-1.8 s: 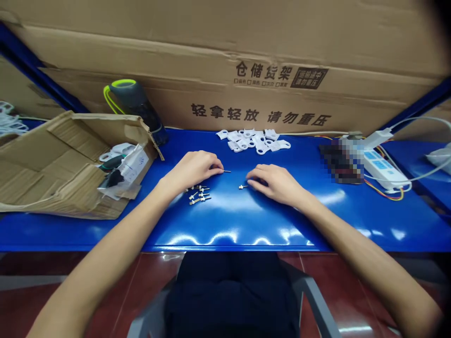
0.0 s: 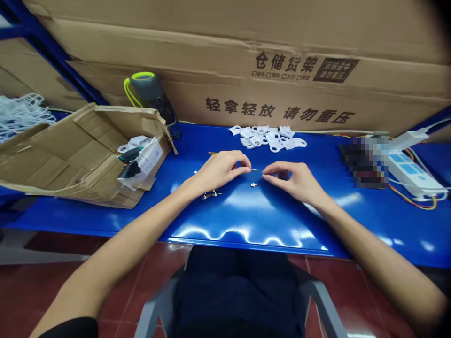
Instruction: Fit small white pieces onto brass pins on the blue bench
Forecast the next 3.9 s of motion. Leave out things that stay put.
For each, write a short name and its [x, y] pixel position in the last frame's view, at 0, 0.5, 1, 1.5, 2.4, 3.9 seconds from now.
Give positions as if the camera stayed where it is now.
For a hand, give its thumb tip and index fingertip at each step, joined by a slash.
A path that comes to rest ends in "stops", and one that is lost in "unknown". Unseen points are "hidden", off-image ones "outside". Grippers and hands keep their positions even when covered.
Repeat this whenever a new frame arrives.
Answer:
brass pin: [254, 170] [258, 169] [261, 172] [260, 167] [260, 172] [254, 181]
small white piece: [263, 173] [263, 170] [267, 172] [263, 166] [259, 172] [253, 181]
right hand: [265, 177]/[263, 177] [266, 173]/[263, 170] [267, 170]/[270, 171] [268, 168]/[265, 164] [265, 173]/[263, 172] [259, 180]/[257, 182]

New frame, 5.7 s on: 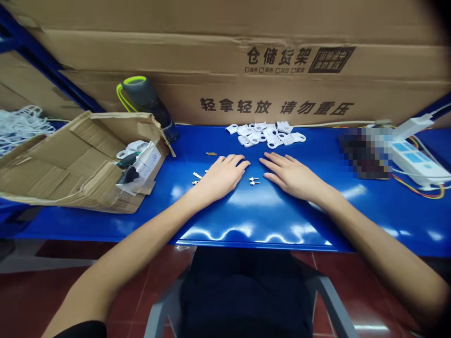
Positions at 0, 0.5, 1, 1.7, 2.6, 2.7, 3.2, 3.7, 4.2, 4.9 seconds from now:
brass pin: [211, 154] [213, 154] [214, 155] [243, 159] stops
brass pin: hidden hidden hidden [251, 173] [260, 169] [259, 169] [259, 169] [260, 167] [262, 166] [258, 163]
small white piece: hidden [289, 163] [287, 163] [271, 168] [263, 170] [261, 171] [261, 170] [263, 168] [264, 166] [260, 164]
left hand: [243, 171]/[249, 164] [220, 156]/[217, 158] [210, 158]/[211, 155] [244, 171]/[248, 172] [257, 169]/[256, 171] [257, 169]/[256, 171] [257, 168]/[256, 171] [258, 164]/[257, 167] [260, 163]/[259, 169] [260, 159]/[259, 170]
right hand: [265, 176]/[259, 160] [291, 163]/[292, 164] [291, 162]/[289, 163] [275, 167]/[272, 168] [263, 173]/[260, 171] [262, 174]/[260, 173] [263, 173]/[258, 172] [264, 171]/[263, 169] [266, 168]/[263, 169] [266, 170]/[258, 170]

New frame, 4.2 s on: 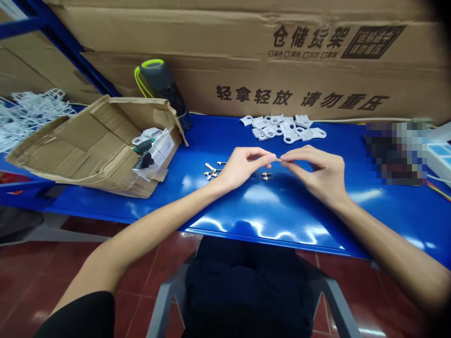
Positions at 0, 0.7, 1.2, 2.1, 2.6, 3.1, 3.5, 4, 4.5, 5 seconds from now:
brass pin: [278, 160] [275, 157] [280, 159] [273, 164] [268, 170] stops
small white piece: [281, 161] [278, 158] [280, 159] [273, 164] [267, 170] stops
left hand: [278, 156]/[276, 163] [280, 151]/[276, 164] [280, 158]/[277, 161] [272, 162]/[270, 164] [266, 166]/[263, 169] [261, 166]/[260, 170] [257, 160]/[259, 154] [256, 164]/[254, 148] [255, 161]/[253, 150] [248, 156]/[251, 156]
right hand: [284, 162]/[280, 163] [284, 165]/[275, 163] [281, 163]/[281, 161] [276, 165]/[274, 167] [273, 167]/[271, 171] [272, 170]/[269, 172] [277, 167]/[270, 158] [277, 170]/[270, 155] [280, 167]/[272, 155] [302, 159]/[291, 157]

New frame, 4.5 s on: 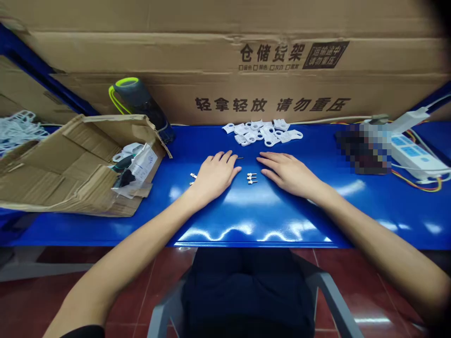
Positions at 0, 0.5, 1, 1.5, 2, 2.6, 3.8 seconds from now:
brass pin: [240, 158] [238, 163] [239, 163] [239, 166] [240, 166] [256, 168] [256, 166]
small white piece: [291, 164] [291, 164] [291, 164] [293, 163] [286, 165] [260, 167] [263, 167]
left hand: [239, 167]/[237, 157] [232, 163]/[235, 163] [234, 162]/[236, 164] [236, 164]/[238, 162] [237, 165]/[238, 166] [256, 170]/[254, 170] [256, 169]/[254, 168]
right hand: [263, 171]/[256, 160] [282, 161]/[273, 160] [296, 167]/[286, 163] [297, 164]/[292, 163] [289, 165]/[286, 167] [264, 169]/[259, 169] [265, 168]/[262, 166]

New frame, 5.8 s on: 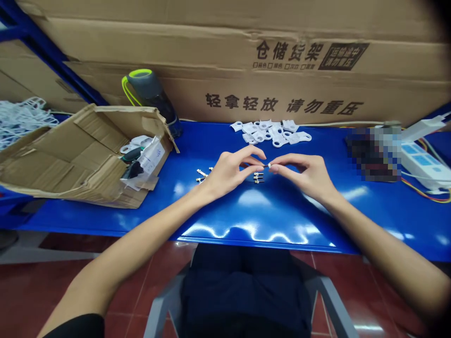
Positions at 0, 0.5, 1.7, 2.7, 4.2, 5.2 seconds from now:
brass pin: [265, 166] [263, 170] [258, 170] [256, 169] [256, 169] hidden
small white piece: [269, 165] [264, 170] [256, 170] [256, 170] hidden hidden
left hand: [265, 169]/[265, 160] [265, 171]/[266, 164] [251, 170]/[261, 164] [261, 220]/[261, 196] [229, 274]/[239, 251] [245, 210]/[246, 198]
right hand: [272, 168]/[269, 168] [268, 172]/[264, 172] [265, 171]/[261, 174] [272, 211]/[276, 185] [245, 191]/[260, 163] [257, 190]/[255, 176]

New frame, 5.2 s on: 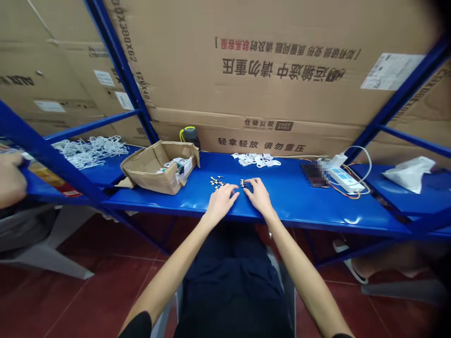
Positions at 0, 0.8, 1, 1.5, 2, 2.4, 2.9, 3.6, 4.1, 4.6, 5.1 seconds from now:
left hand: [238, 195]/[239, 191] [245, 191]/[244, 192] [244, 193]/[244, 193] [231, 183]/[231, 182] [243, 185]/[242, 186] [235, 185]/[234, 186] [238, 178]/[238, 178] [240, 183]/[242, 184] [242, 183]/[242, 185] [234, 181]/[234, 183] [230, 174]/[230, 175]
right hand: [246, 188]/[245, 182] [245, 192]/[243, 192] [245, 193]/[244, 192] [249, 185]/[245, 181] [244, 186]/[242, 186] [257, 185]/[252, 183] [243, 182]/[241, 181] [245, 183]/[243, 183] [245, 184]/[243, 185] [252, 183]/[251, 184] [247, 181]/[243, 179]

